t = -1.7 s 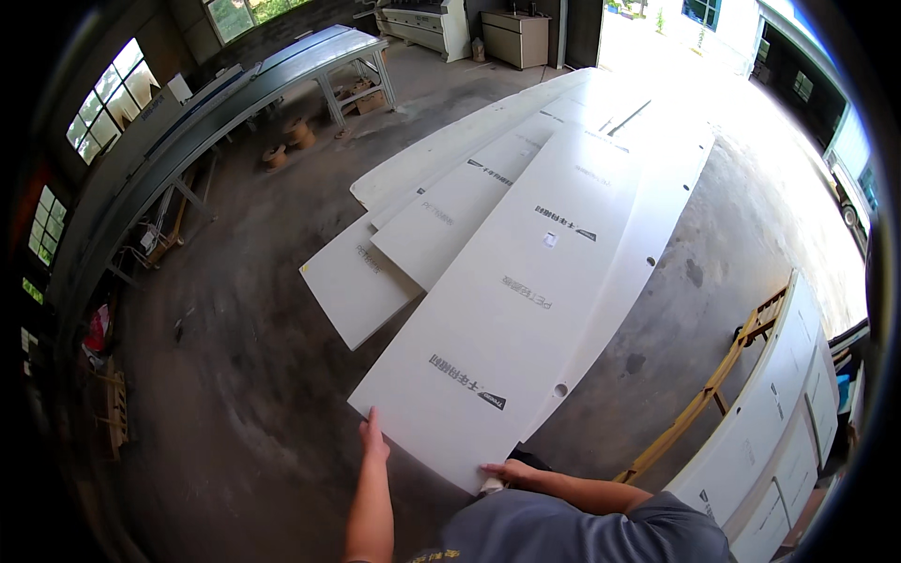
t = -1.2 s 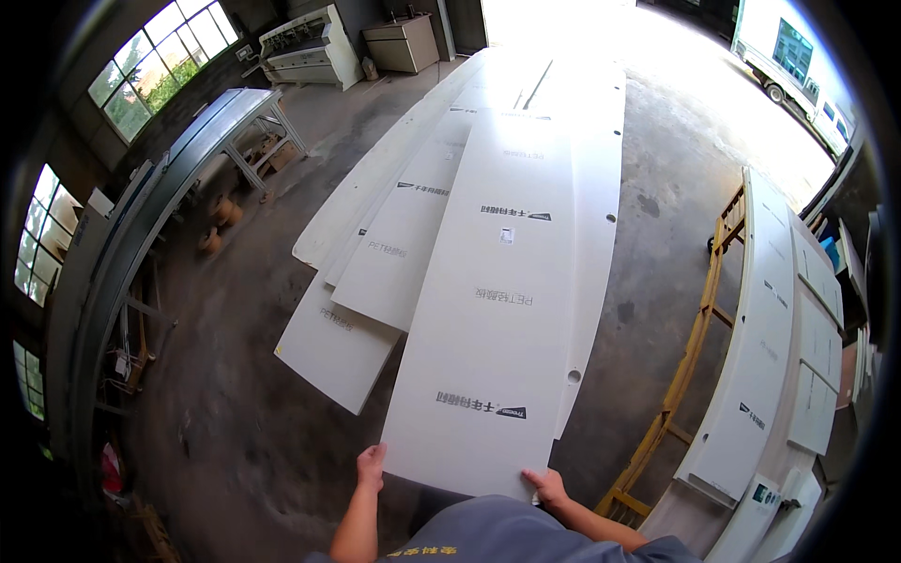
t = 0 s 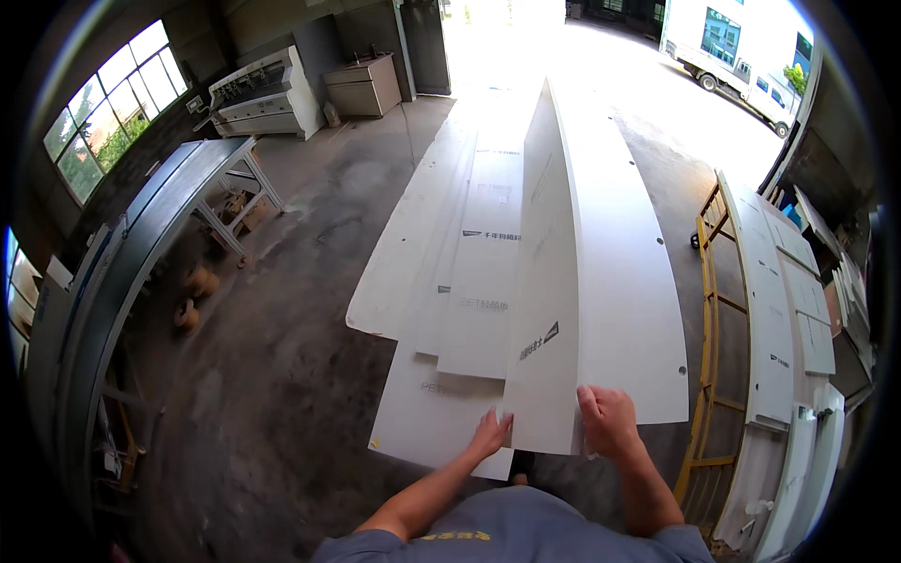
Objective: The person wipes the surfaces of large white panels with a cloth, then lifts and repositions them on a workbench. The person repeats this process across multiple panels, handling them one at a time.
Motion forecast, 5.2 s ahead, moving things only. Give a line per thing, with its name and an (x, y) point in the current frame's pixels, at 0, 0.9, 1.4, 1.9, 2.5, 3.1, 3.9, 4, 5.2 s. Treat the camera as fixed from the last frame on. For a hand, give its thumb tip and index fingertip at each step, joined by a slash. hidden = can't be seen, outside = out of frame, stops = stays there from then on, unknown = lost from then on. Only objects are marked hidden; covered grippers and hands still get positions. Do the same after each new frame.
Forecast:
wide white panel with hinge holes: (549, 267) (467, 239) (482, 235) (481, 234) (480, 226) (530, 243) stops
narrow white printed panel: (490, 246) (490, 246) (490, 246) (534, 348) (426, 414) (416, 452) (367, 538) (363, 549) (395, 517)
white wiping cloth: (560, 481) (436, 458) (482, 431) hidden hidden hidden hidden hidden hidden
left hand: (498, 414)/(483, 407) (402, 369)/(405, 368) (402, 333)/(411, 331) (379, 318)/(390, 318) (410, 317)/(420, 331) (401, 389)/(407, 397) (349, 542)/(369, 545) (344, 554)/(364, 557) (361, 531)/(382, 533)
right hand: (561, 396)/(573, 408) (458, 435)/(447, 441) (506, 423)/(496, 412) (463, 386)/(464, 385) (404, 549)/(398, 550) outside outside outside outside

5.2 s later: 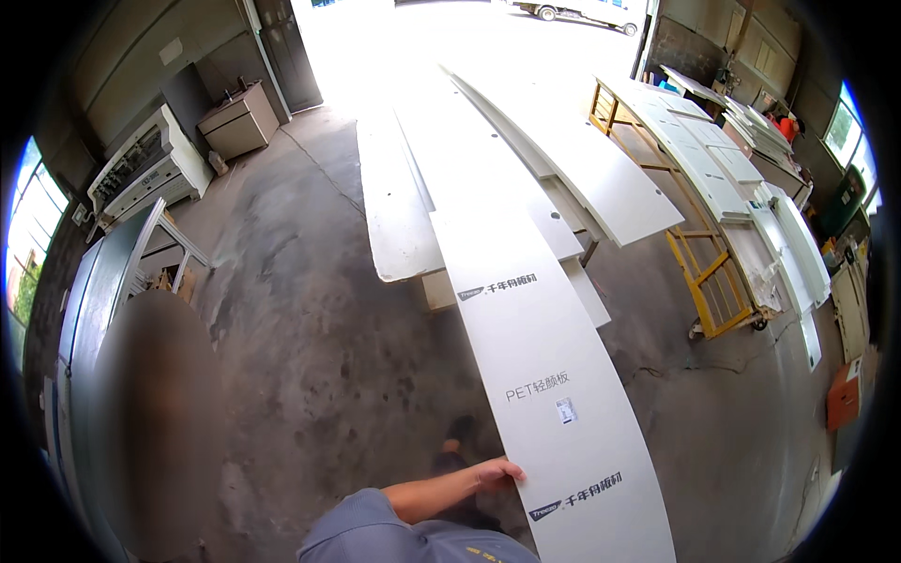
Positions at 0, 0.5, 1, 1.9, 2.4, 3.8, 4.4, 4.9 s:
narrow white printed panel: (563, 408) (467, 182) (442, 161) (424, 168) stops
white wiping cloth: hidden (541, 406) (600, 430) (732, 328) (771, 269) hidden (750, 220) (632, 211)
left hand: (524, 474)/(540, 464) (500, 323)/(472, 297) (492, 322)/(483, 296) (663, 290)/(658, 277) (667, 244)/(660, 234) (661, 311)/(652, 313) (666, 258)/(659, 256) (583, 218)/(564, 211)
right hand: (607, 555)/outside (548, 372)/(542, 376) (616, 415)/(600, 412) (747, 330)/(736, 316) (769, 274)/(776, 264) (761, 271)/(763, 274) (751, 222)/(748, 221) (646, 220)/(631, 210)

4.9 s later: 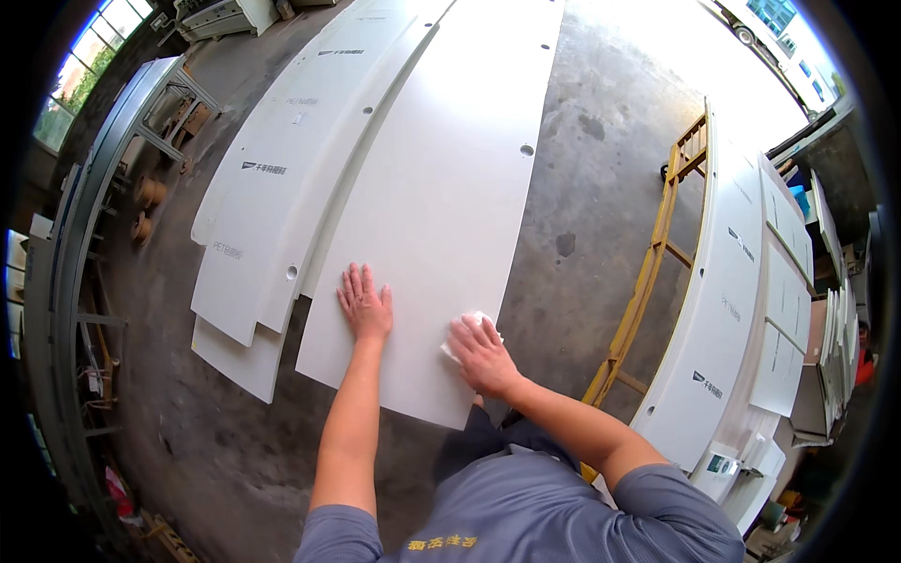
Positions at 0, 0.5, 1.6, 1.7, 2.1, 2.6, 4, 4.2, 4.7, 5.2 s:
white wiping cloth: (469, 335) (495, 190) (456, 254) (456, 254) (475, 260) (464, 388) (440, 330) (446, 409) (419, 418) (367, 396)
left hand: (385, 289)/(362, 266) (376, 313)/(349, 289) (380, 303)/(356, 282) (390, 323)/(366, 301) (439, 469)/(416, 465) (433, 441)/(449, 414) (441, 430)/(463, 392) (446, 433)/(465, 395) (440, 455)/(437, 425) (439, 437)/(432, 437)
right hand: (463, 366)/(451, 336) (470, 211)/(481, 178) (486, 321)/(462, 286) (492, 296)/(466, 280) (478, 277)/(456, 239) (477, 402)/(440, 374) (448, 342)/(419, 313) (467, 413)/(423, 401) (438, 420)/(397, 419) (343, 411)/(308, 395)

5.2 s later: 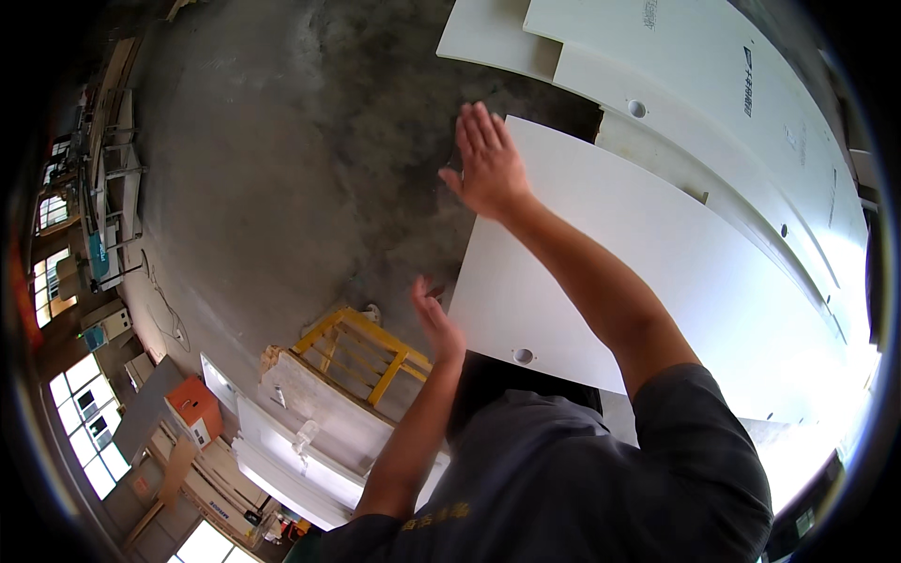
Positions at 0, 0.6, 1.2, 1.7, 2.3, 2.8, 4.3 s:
long white panel with hinge holes: (711, 303) (711, 303) (713, 324) (659, 322) stops
white wiping cloth: (474, 208) (504, 126) (773, 277) (774, 271) (588, 148) (679, 193) (733, 229)
left hand: (426, 295)/(422, 274) (446, 289)/(440, 277) (433, 283)/(435, 283) (439, 281)/(437, 281) (443, 280)/(441, 270) (504, 268)/(489, 231) (695, 253)/(673, 220)
right hand: (447, 168)/(463, 117) (490, 139)/(525, 96) (766, 267)/(782, 281) (762, 263)/(789, 272) (559, 158)/(603, 133) (636, 188)/(670, 164) (710, 241)/(724, 204)

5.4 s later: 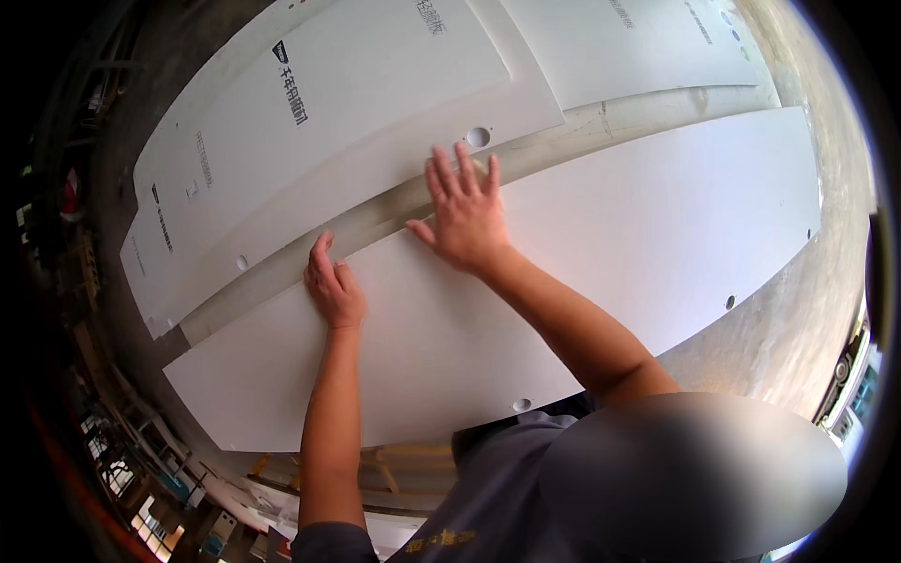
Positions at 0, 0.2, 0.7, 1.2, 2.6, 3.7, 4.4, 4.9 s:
white wiping cloth: (469, 172) hidden hidden hidden hidden (732, 104) hidden hidden
left hand: (338, 261)/(329, 236) (341, 264)/(342, 251) (480, 191)/(480, 188) (514, 173)/(515, 171) (591, 127)/(581, 134) (555, 143)/(551, 142) (506, 157)/(496, 157) (517, 152)/(507, 151)
right hand: (410, 222)/(432, 163) (487, 175)/(510, 121) (628, 129)/(652, 104) (623, 128)/(648, 102) (663, 112)/(678, 88) (722, 100)/(734, 86) (727, 116)/(731, 97) (770, 87)/(785, 96)

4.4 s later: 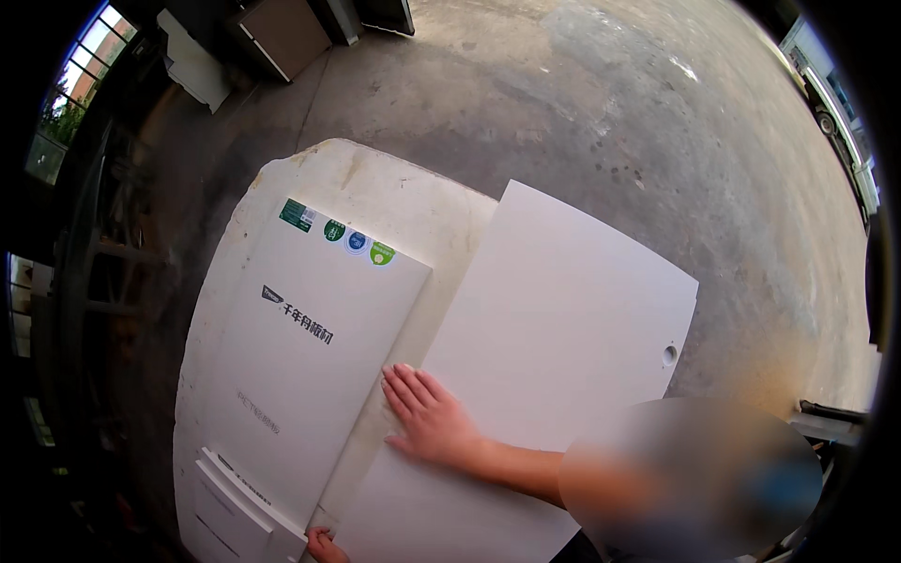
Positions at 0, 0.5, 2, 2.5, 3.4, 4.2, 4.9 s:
long white panel with hinge holes: (450, 500) (450, 500) (398, 502) (429, 517) (397, 517) stops
white wiping cloth: hidden hidden (654, 299) (677, 248) (598, 431) (557, 489) outside
left hand: (323, 534)/(325, 528) (323, 532)/(324, 525) (304, 521)/(309, 516) (490, 350)/(475, 297) (376, 523)/(348, 498) (418, 554)/(390, 539) outside
right hand: (388, 434)/(391, 379) (465, 203)/(504, 161) (624, 320)/(660, 277) (681, 261)/(676, 234) (582, 443)/(615, 396) (544, 515)/(552, 483) outside

